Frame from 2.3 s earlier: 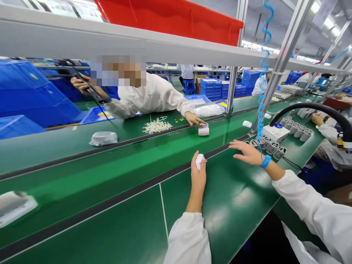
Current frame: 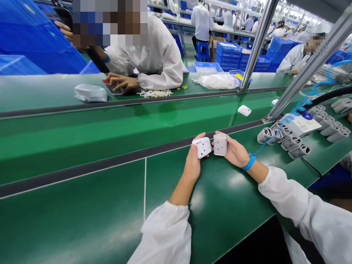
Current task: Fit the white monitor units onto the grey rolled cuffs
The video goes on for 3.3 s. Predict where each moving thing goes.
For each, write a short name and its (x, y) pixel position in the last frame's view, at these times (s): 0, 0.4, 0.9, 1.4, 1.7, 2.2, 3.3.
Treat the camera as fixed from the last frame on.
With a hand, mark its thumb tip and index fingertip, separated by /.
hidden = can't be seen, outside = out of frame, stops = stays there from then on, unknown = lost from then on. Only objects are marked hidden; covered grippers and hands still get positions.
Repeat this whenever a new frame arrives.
white monitor unit: (202, 147) (203, 147) (207, 148) (206, 146) (208, 143) (208, 143) (211, 145)
grey rolled cuff: (220, 144) (216, 146) (216, 147) (216, 143) (217, 147) (215, 148) (214, 153)
left hand: (192, 142)/(204, 135) (197, 145)/(205, 135) (205, 150)/(208, 134) (211, 150)/(203, 134) (209, 147)/(208, 138) (209, 149)/(210, 142) (213, 152)/(214, 144)
right hand: (226, 136)/(216, 133) (218, 145)/(213, 139) (215, 152)/(214, 140) (214, 151)/(214, 137) (215, 154)/(211, 141) (219, 150)/(213, 136) (218, 152)/(211, 140)

